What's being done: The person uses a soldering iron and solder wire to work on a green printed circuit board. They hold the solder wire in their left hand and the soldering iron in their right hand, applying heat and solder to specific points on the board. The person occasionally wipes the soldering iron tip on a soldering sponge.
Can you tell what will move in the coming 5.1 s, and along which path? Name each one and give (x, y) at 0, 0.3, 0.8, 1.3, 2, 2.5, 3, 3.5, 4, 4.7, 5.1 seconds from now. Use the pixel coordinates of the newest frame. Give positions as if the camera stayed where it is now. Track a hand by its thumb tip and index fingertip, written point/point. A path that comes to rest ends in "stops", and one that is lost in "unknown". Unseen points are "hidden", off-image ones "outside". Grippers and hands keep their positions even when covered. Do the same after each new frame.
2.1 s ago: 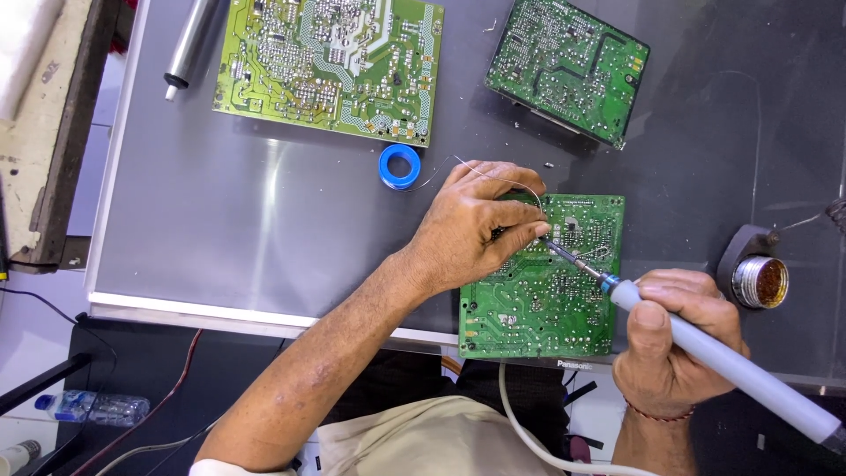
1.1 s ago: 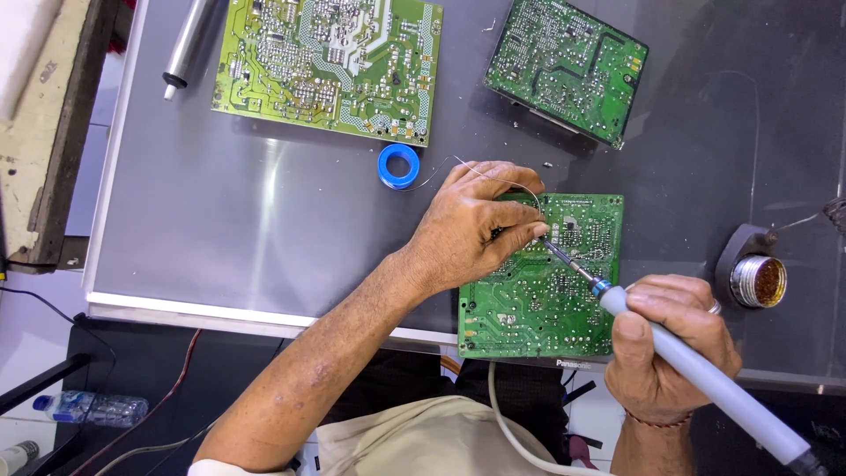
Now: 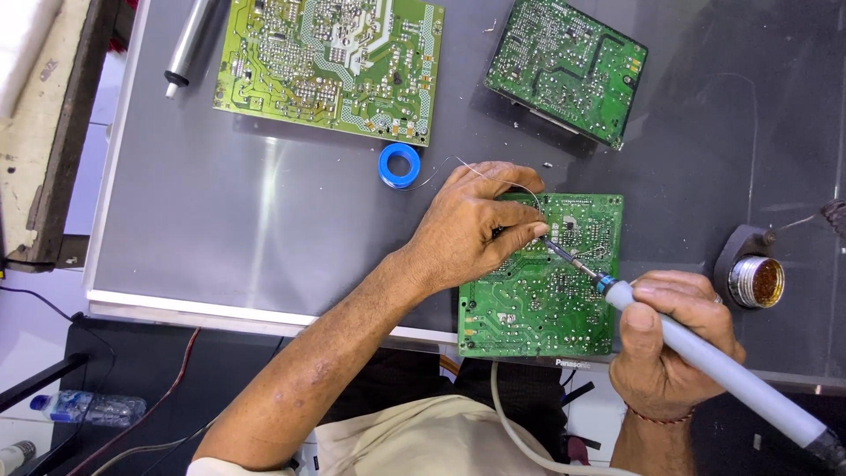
soldering iron with pale blue handle: (687, 345) (691, 339) (700, 327) (698, 337) (693, 336) (690, 337) (686, 339) (687, 339) (689, 338) (721, 336) (696, 346)
right hand: (639, 308)/(649, 296) (643, 303)/(650, 293) (652, 292)/(660, 287) (651, 304)/(661, 294) (645, 300)/(655, 291) (642, 302)/(652, 291) (640, 306)/(650, 294) (641, 307)/(653, 294) (642, 304)/(651, 293) (692, 307)/(691, 308) (662, 318)/(664, 308)

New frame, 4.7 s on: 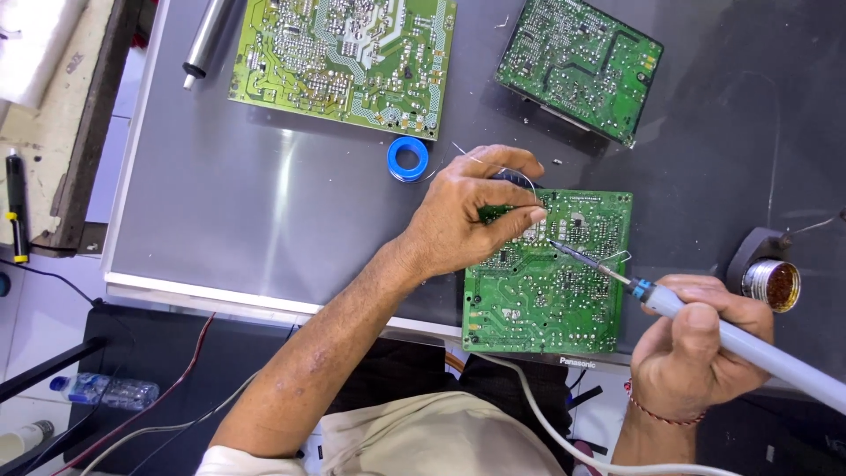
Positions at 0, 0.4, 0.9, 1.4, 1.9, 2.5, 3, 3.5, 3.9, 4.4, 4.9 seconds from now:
soldering iron with pale blue handle: (727, 336) (701, 346) (697, 337) (691, 336) (692, 336) (693, 338) (692, 340) (692, 341) (706, 347) (684, 351) (683, 350)
left hand: (544, 214)/(543, 209) (541, 221)/(535, 215) (542, 221)/(536, 217) (541, 223)/(532, 221) (542, 224)/(535, 221) (541, 224)/(534, 221) (542, 226)/(535, 222) (541, 225)/(535, 221) (540, 218)/(532, 220) (538, 230)/(532, 228) (537, 226)/(530, 228)
right hand: (698, 306)/(697, 307) (666, 316)/(670, 307) (663, 309)/(667, 302) (656, 307)/(663, 300) (656, 305)/(664, 301) (658, 310)/(665, 301) (655, 308)/(662, 302) (655, 313)/(662, 303) (676, 322)/(675, 319) (646, 323)/(654, 313) (646, 323)/(653, 314)

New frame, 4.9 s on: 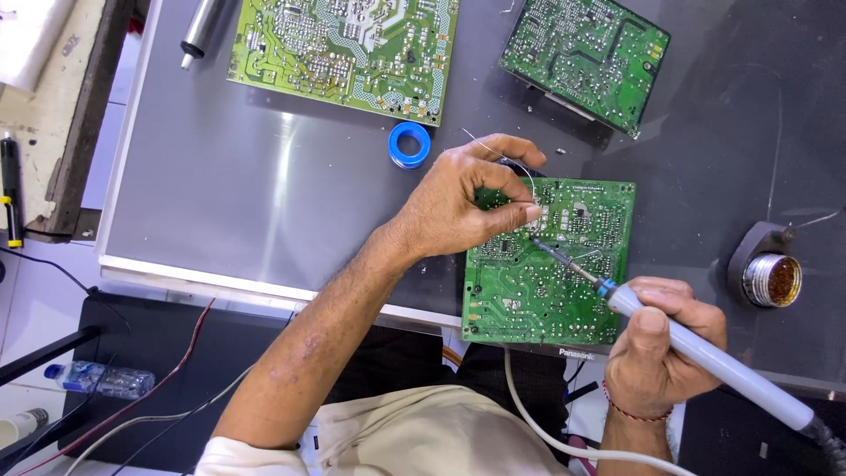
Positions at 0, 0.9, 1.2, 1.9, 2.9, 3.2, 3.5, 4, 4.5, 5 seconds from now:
soldering iron with pale blue handle: (685, 340) (724, 345) (757, 284) (759, 176) (720, 218) (717, 243) (705, 250) (689, 243) stops
thin silver solder wire: (514, 161) (513, 152) (505, 131) (498, 101) (520, 123) (523, 129) stops
left hand: (539, 213)/(532, 215) (536, 198)/(530, 208) (532, 179)/(533, 176) (523, 151)/(517, 142) (546, 180)/(534, 174) (547, 182)/(538, 180) (544, 177)/(531, 177) stops
right hand: (648, 312)/(655, 304) (690, 317)/(695, 308) (751, 258)/(735, 274) (756, 159)/(736, 180) (723, 202)/(714, 213) (716, 225)/(708, 235) (704, 231)/(700, 242) (680, 221)/(684, 231) stops

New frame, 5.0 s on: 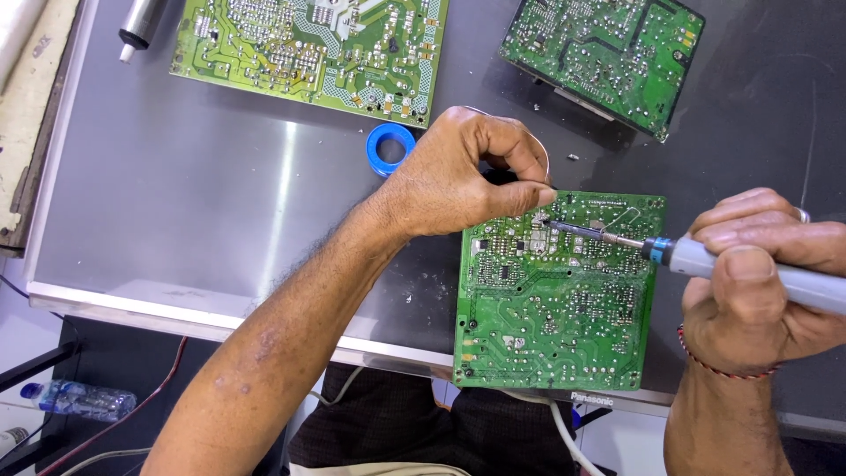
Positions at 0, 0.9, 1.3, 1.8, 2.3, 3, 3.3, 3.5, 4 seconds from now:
right hand: (733, 245)/(735, 252) (719, 250)/(724, 254) (716, 271)/(709, 241) (718, 268)/(715, 244) (715, 266)/(713, 246) (715, 268)/(712, 243) (711, 265)/(706, 244) (708, 267)/(708, 243) (706, 270)/(706, 246)

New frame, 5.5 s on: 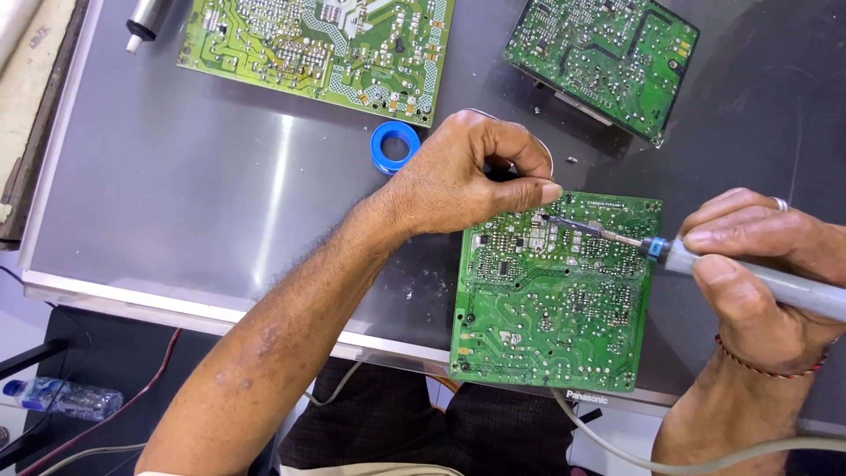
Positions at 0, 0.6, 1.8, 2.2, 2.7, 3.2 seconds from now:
thin silver solder wire: (533, 135) (532, 125) (529, 130) (529, 129) (527, 123) (512, 92)
left hand: (557, 194)/(543, 196) (558, 181)/(538, 188) (553, 184)/(533, 189) (553, 185)/(535, 190) (552, 178)/(535, 184) (528, 168)/(535, 126)
right hand: (702, 260)/(700, 240) (717, 255)/(717, 233) (705, 270)/(700, 242) (707, 267)/(703, 239) (728, 269)/(722, 238) (727, 260)/(720, 234)

